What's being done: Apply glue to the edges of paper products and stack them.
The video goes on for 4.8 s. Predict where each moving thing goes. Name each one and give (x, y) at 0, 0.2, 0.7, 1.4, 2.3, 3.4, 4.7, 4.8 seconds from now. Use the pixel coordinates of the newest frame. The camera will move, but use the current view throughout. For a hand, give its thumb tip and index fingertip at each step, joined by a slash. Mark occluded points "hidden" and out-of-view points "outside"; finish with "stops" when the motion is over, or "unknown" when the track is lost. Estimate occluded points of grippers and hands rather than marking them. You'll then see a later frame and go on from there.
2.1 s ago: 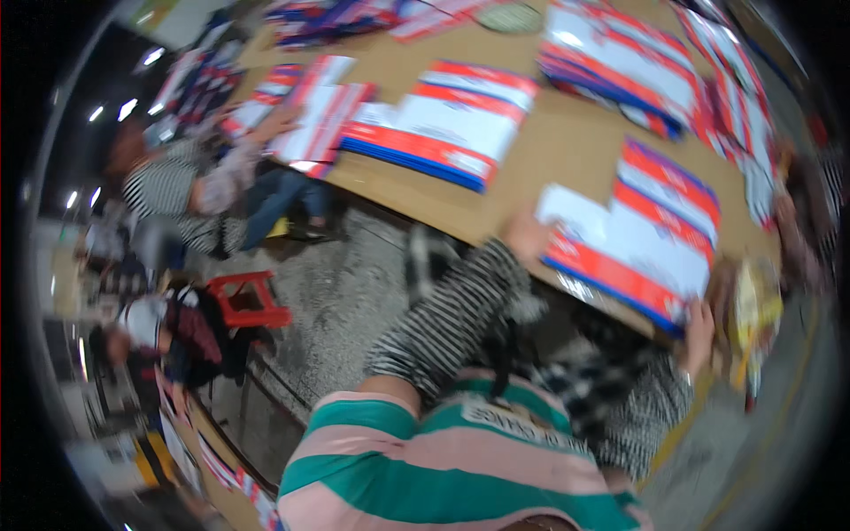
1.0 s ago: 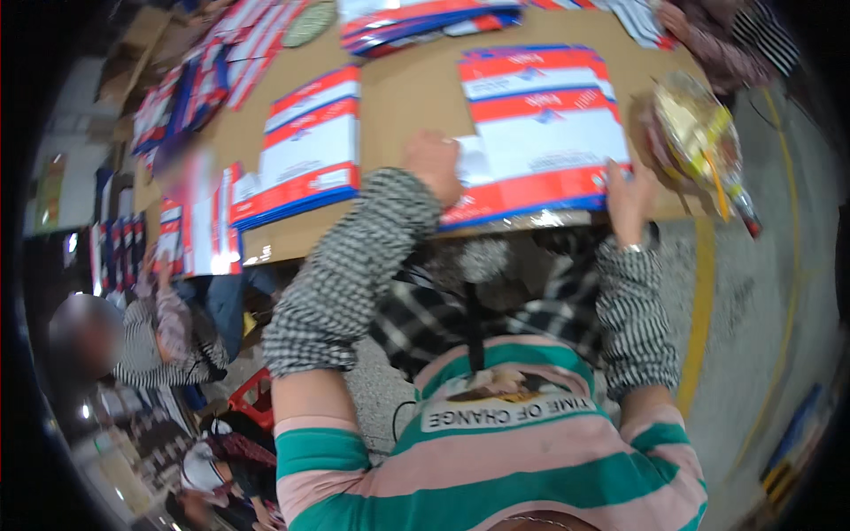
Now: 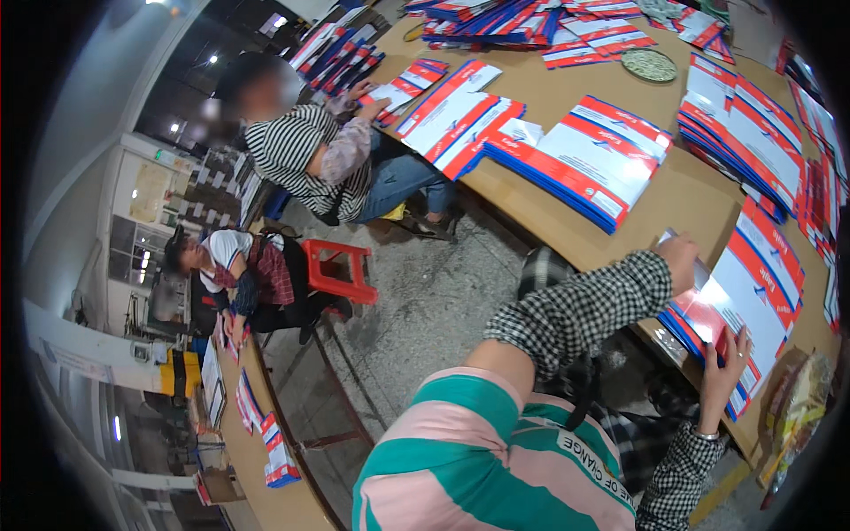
yellow-handled glue brush: (786, 445) (786, 445) (786, 445) (790, 449) (796, 442) (800, 437) (815, 381) (815, 378)
left hand: (682, 267)/(689, 262) (677, 269)/(687, 260) (670, 262)/(676, 257) (670, 270)/(676, 258) (679, 270)/(684, 257) (680, 271)/(687, 259) (668, 258)/(676, 248) (668, 258)/(676, 248)
right hand: (716, 346)/(730, 329) (711, 350)/(727, 334) (748, 378)/(745, 370) (789, 458)/(789, 451) unknown

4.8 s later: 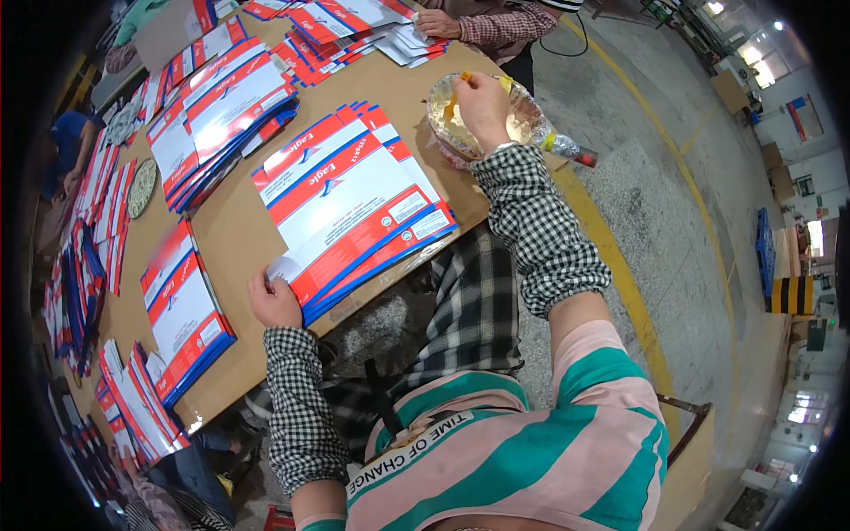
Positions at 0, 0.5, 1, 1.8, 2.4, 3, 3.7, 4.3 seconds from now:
yellow-handled glue brush: (456, 97) (461, 100) (488, 92) (334, 241) (333, 261) (329, 263) (333, 266) (336, 270)
flat red, white and blue Eagle carton: (340, 206) (338, 208) (340, 206) (336, 222) (348, 217) stops
left hand: (275, 280)/(269, 267) (273, 280)/(266, 268) (261, 275)/(258, 270) (279, 308)/(277, 306) (302, 322)/(294, 316) stops
right hand: (457, 79)/(460, 83) (470, 78)/(468, 84) (509, 73)/(503, 78) (352, 200)/(342, 213) (341, 222)/(337, 237) (334, 228)/(330, 240) (337, 231)/(335, 242) (340, 232)/(337, 244)

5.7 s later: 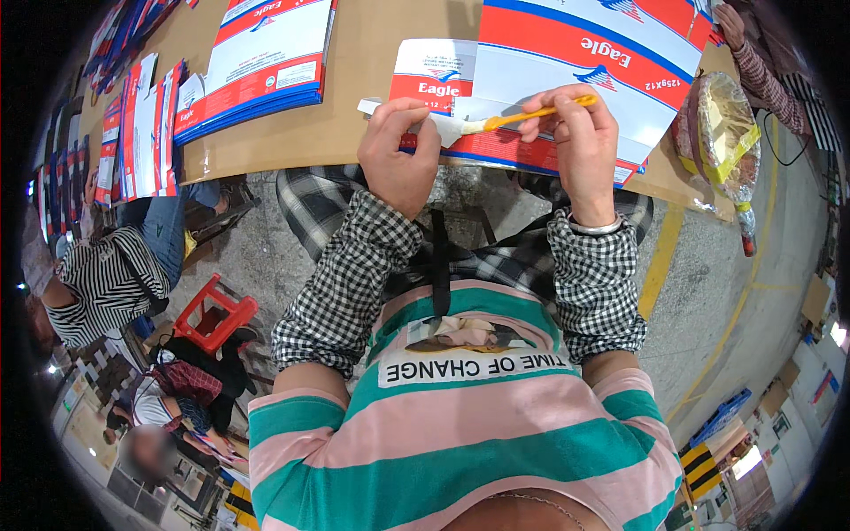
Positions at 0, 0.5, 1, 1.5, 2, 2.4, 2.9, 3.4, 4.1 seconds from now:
yellow-handled glue brush: (522, 115) (521, 116) (522, 111) (528, 117) (522, 119) (527, 114) (528, 120) (524, 97) (517, 100)
flat red, white and blue Eagle carton: hidden (572, 80) (582, 85) (575, 82) (565, 84) (567, 82) (570, 86) (558, 91) (555, 94)
right hand: (560, 95)/(546, 100) (559, 98)/(545, 101) (555, 97)/(544, 100) (563, 98)/(549, 96) (553, 106)/(539, 104) (557, 102)/(542, 100) (560, 104)/(545, 102) (565, 88)/(542, 80) (540, 92)/(523, 89)

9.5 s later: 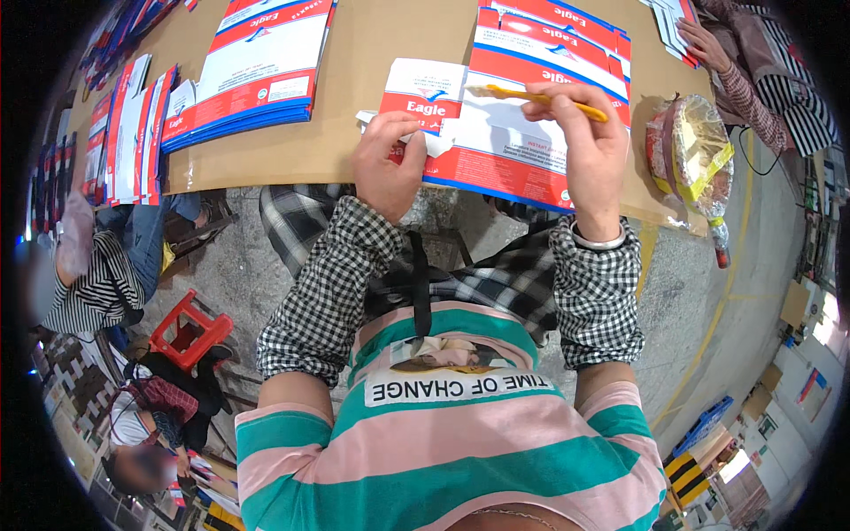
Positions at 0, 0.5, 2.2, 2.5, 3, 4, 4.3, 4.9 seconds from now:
yellow-handled glue brush: (535, 98) (650, 165) (673, 192) (672, 190) (668, 188) (655, 213) (644, 204) (648, 211)
flat red, white and blue Eagle carton: (534, 119) (526, 124) (261, 47) (260, 43) (266, 51) stops
flat red, white and blue Eagle carton: hidden (547, 87) (547, 87) (547, 87) (547, 87) (547, 87) (554, 111) (549, 107)
left hand: (419, 132)/(416, 125) (425, 98)/(410, 91) (236, 94)/(257, 89) (227, 92)/(244, 89) (82, 145)/(91, 146) (448, 152)/(446, 88) (437, 134)/(425, 90) (428, 139)/(417, 75)
right hand: (558, 99)/(544, 93) (692, 189)/(681, 173) (732, 231)/(715, 211) (731, 232)/(711, 212) (723, 224)/(703, 199) (704, 246)/(694, 225) (696, 232)/(685, 214) (692, 237)/(684, 219)

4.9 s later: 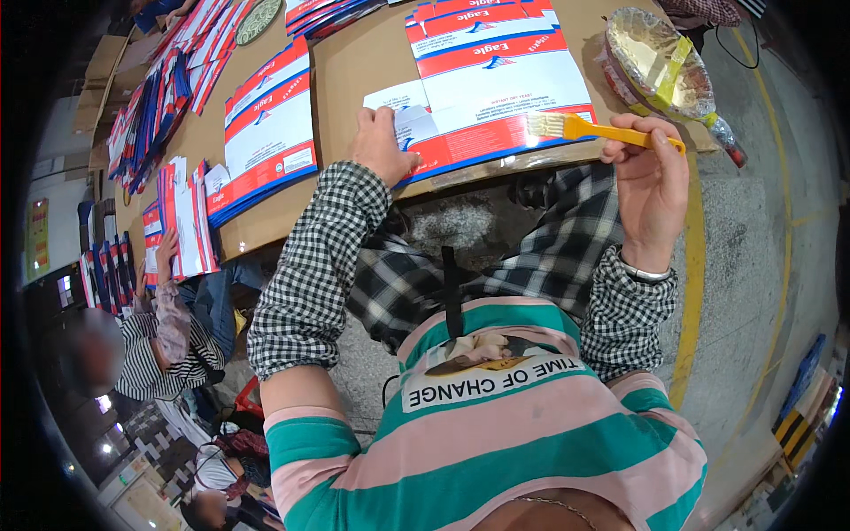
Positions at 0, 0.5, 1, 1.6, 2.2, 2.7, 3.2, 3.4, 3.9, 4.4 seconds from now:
yellow-handled glue brush: (602, 131) (555, 142) (498, 176) (483, 127) (485, 131) (488, 133) (489, 132) (491, 128) (496, 140) (496, 145)
flat red, white and blue Eagle carton: (499, 90) (511, 87) (515, 82) (515, 79) (516, 78) (517, 78) (519, 78) stops
left hand: (414, 159)/(386, 112) (421, 145)/(404, 144) (409, 161)/(409, 153) stops
right hand: (664, 134)/(642, 120) (609, 121)/(583, 116) (512, 129)/(488, 138) (521, 102)/(501, 107) (512, 107)/(495, 112) (511, 107)/(495, 113) (513, 105)/(498, 112) (519, 106)/(501, 111) (519, 119)/(500, 125) (515, 127)/(495, 127)

